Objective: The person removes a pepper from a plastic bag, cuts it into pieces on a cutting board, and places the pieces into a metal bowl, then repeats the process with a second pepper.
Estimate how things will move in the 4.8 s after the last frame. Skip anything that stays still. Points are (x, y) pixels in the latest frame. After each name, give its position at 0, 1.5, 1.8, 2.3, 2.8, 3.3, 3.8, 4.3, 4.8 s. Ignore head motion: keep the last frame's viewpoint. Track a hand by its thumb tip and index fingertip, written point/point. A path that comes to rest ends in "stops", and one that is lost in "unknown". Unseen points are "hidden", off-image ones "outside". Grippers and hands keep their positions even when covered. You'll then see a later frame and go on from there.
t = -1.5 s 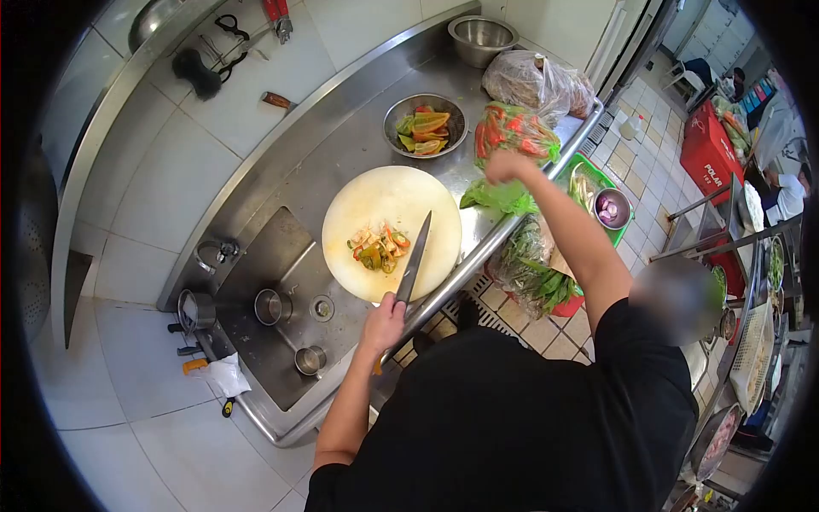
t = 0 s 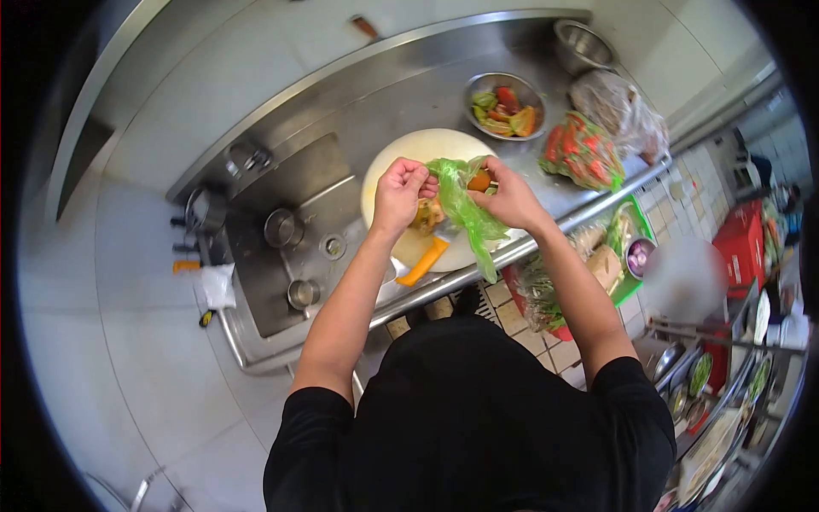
chef's knife with orange handle: (433, 253) (445, 230) (438, 227) (421, 235) (432, 252) (441, 244) (443, 243) (425, 245) (442, 258)
thin green plastic bag: (466, 207) hidden hidden hidden hidden hidden hidden (344, 373) hidden
green-orange pepper: (480, 180) (481, 218) (481, 221) (490, 218) (461, 232) (462, 229) (461, 232) (464, 232) (467, 225)
left hand: (425, 168)/(429, 172) (446, 252)/(441, 233) (431, 239)/(429, 231) (410, 255)/(408, 249) (419, 280)/(412, 275) (423, 277)/(420, 268) (428, 268)/(425, 262) (418, 261)/(412, 255) (430, 281)/(422, 276)
right hand: (474, 197)/(474, 176) (486, 228)/(485, 197) (485, 236)/(491, 213) (493, 233)/(497, 212) (463, 238)/(463, 225) (464, 234)/(463, 221) (463, 236)/(461, 224) (470, 243)/(464, 219) (471, 242)/(471, 230)

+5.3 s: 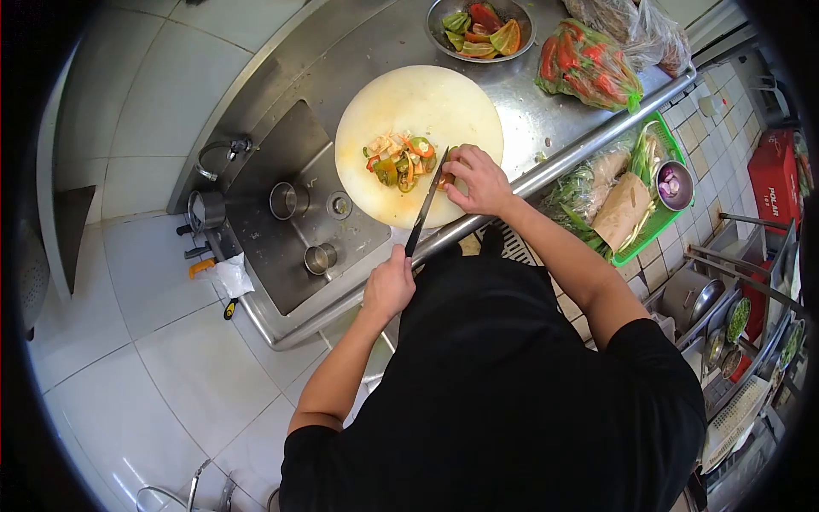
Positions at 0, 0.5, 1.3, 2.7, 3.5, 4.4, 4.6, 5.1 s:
chef's knife with orange handle: (415, 237) (435, 183) (437, 186) (421, 219) (410, 242) (419, 231) (424, 228) (407, 235)
left hand: (411, 258)/(402, 256) (433, 212)/(423, 209) (430, 215)/(420, 210) (413, 244)/(405, 239) (403, 256)/(397, 264) (413, 239)/(414, 252) (420, 236)/(422, 249) (402, 241)/(402, 255)
right hand: (451, 186)/(451, 169) (452, 185)/(451, 169) (452, 185)/(452, 169) (473, 193)/(470, 170) (461, 176)/(459, 145) (470, 175)/(464, 142) (469, 175)/(464, 143) (469, 171)/(469, 166)

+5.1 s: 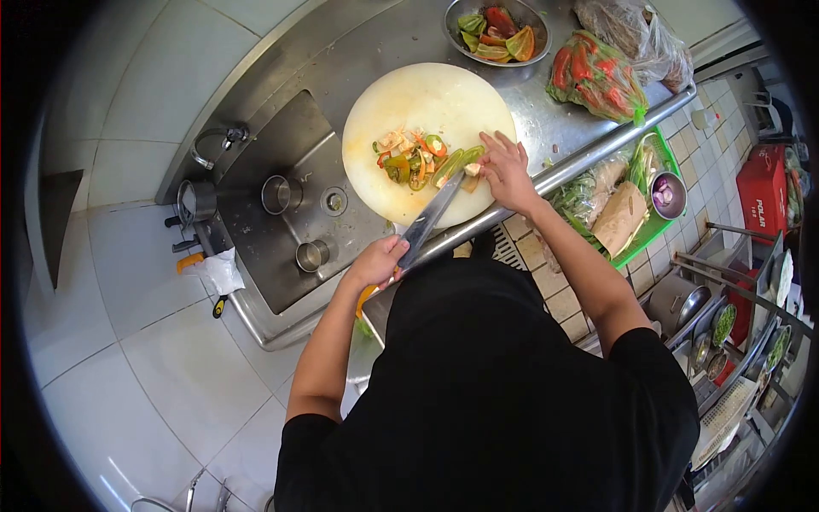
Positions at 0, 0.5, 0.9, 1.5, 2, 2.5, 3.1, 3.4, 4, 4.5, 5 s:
chef's knife with orange handle: (416, 234) (396, 234) (396, 217) (398, 233) (407, 237) (417, 237) (423, 232) (418, 230) (417, 224) (381, 227) (434, 229)
green-orange pepper: (471, 169) (478, 163) (486, 19) stops
green pepper half: (447, 169) (447, 169) (447, 169) (451, 176) (457, 178) (456, 179) (456, 176) (459, 179) (463, 182) (469, 160) (487, 105)
left hand: (410, 240)/(409, 255) (388, 255)/(391, 266) (390, 231)/(395, 245) (386, 249)/(378, 259) (402, 244)/(405, 258) (414, 246)/(414, 263) (417, 240)/(420, 255) (415, 235)/(418, 250) (413, 231)/(410, 246) (368, 254)/(366, 264) (421, 257)/(415, 260)
right hand: (481, 173)/(481, 168) (490, 159)/(486, 147) (466, 102)/(474, 75) (451, 194)/(455, 146) (462, 185)/(456, 146) (459, 188)/(457, 147) (461, 191)/(449, 163) (465, 190)/(457, 180) (447, 150)/(434, 135) (483, 149)/(485, 145) (597, 113)/(628, 87)

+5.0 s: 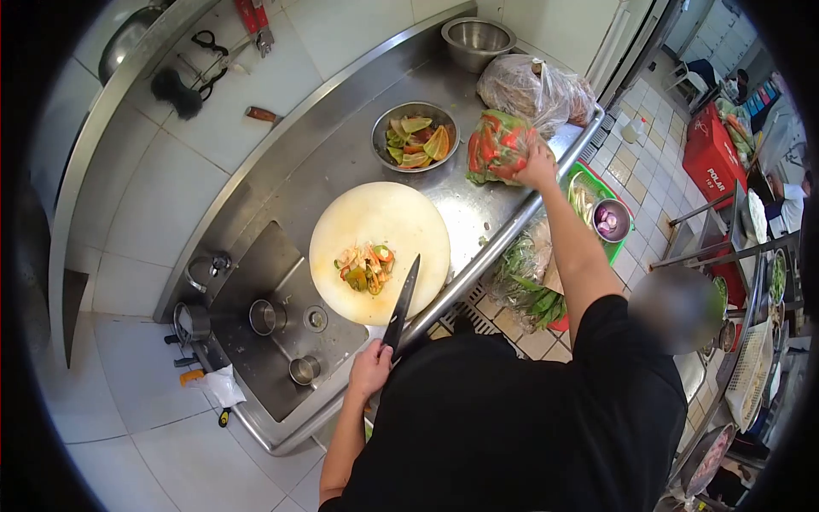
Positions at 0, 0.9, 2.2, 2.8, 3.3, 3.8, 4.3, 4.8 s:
chef's knife with orange handle: (397, 323) hidden (373, 316) (373, 303) (377, 294) (377, 320) (385, 307) (387, 305)
green pepper half: (419, 208) (426, 130) stops
green bag of red peppers: (503, 148) (500, 182) (491, 187) stops
red pepper: hidden hidden hidden (488, 231) (411, 287) (398, 290) (400, 283) (401, 294)
left hand: (390, 347)/(387, 352) (469, 279)/(458, 277) (372, 330)/(367, 327) (372, 319)/(369, 316) (375, 311)/(370, 308) (371, 353)/(368, 344) (380, 337)/(377, 329) (384, 329)/(379, 321)
right hand: (514, 180)/(534, 145) (507, 204)/(517, 176) (495, 199)/(511, 191) (498, 247)/(503, 229) (411, 285)/(409, 268) (400, 291)/(397, 282) (401, 284)/(398, 274) (403, 298)/(398, 288)

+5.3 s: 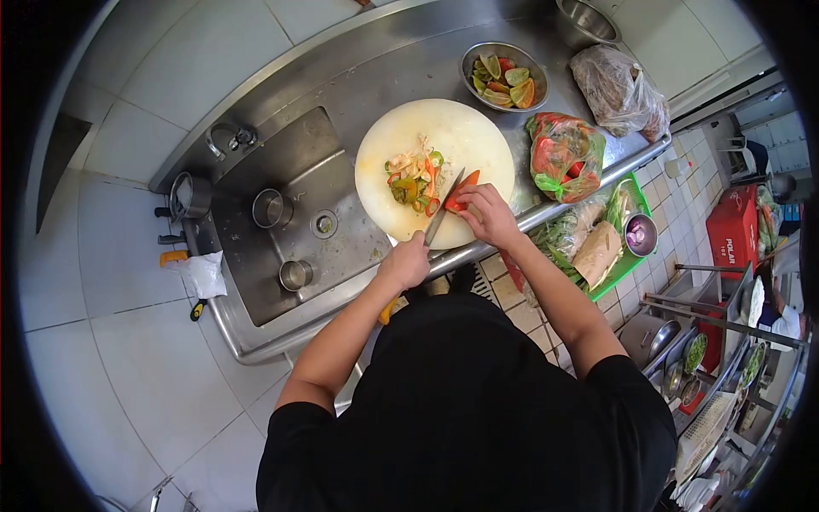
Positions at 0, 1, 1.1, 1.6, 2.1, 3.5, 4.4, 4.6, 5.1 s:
chef's knife with orange handle: (430, 233) (427, 231) (433, 220) (435, 206) (430, 213) (431, 236) (422, 254) (422, 266) (435, 251)
left hand: (428, 248)/(420, 246) (423, 251)/(414, 247) (429, 240)/(421, 236) (432, 228)/(424, 224) (426, 228)/(416, 226) (431, 254)/(422, 244) (418, 262)/(413, 272) (416, 276)/(416, 288) (431, 259)/(429, 270)
right hand: (464, 215)/(464, 200) (457, 205)/(462, 185) (457, 204)/(461, 184) (456, 205)/(461, 179) (456, 208)/(460, 178) (454, 208)/(460, 180) (471, 199)/(464, 171) (478, 208)/(472, 180) unknown

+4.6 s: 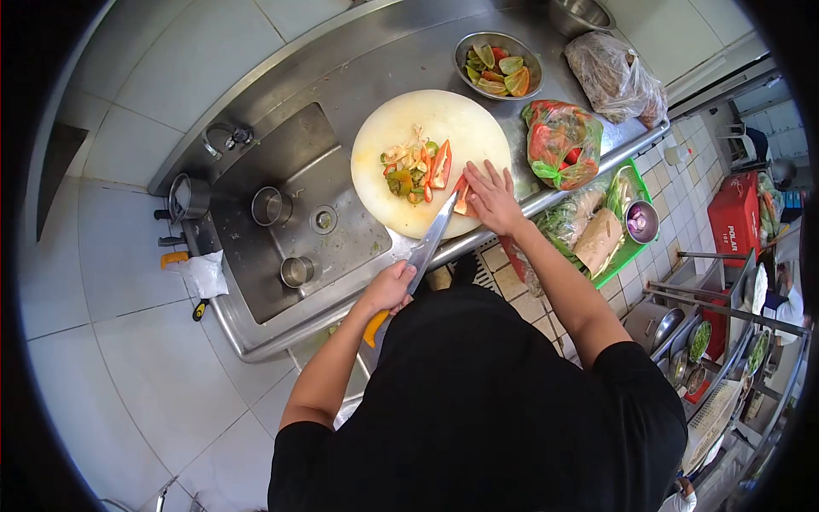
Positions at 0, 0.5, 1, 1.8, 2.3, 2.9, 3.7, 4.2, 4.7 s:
chef's knife with orange handle: (421, 257) (434, 241) (438, 249) (418, 243) (389, 242) (415, 248) (416, 248) (419, 247) (428, 245)
red pepper: (463, 196) (465, 196) (467, 195) (468, 194) (493, 108) (497, 55) stops
red pepper half: (440, 165) (440, 165) (440, 165) (440, 165) (440, 165) (459, 189) (456, 199) stops
left hand: (415, 267)/(415, 279) (429, 249)/(428, 261) (436, 255)/(436, 265) (414, 254)/(406, 262) (385, 259)/(386, 270) (408, 260)/(411, 272) (409, 257)/(407, 271) (414, 253)/(414, 268) (425, 247)/(428, 262)

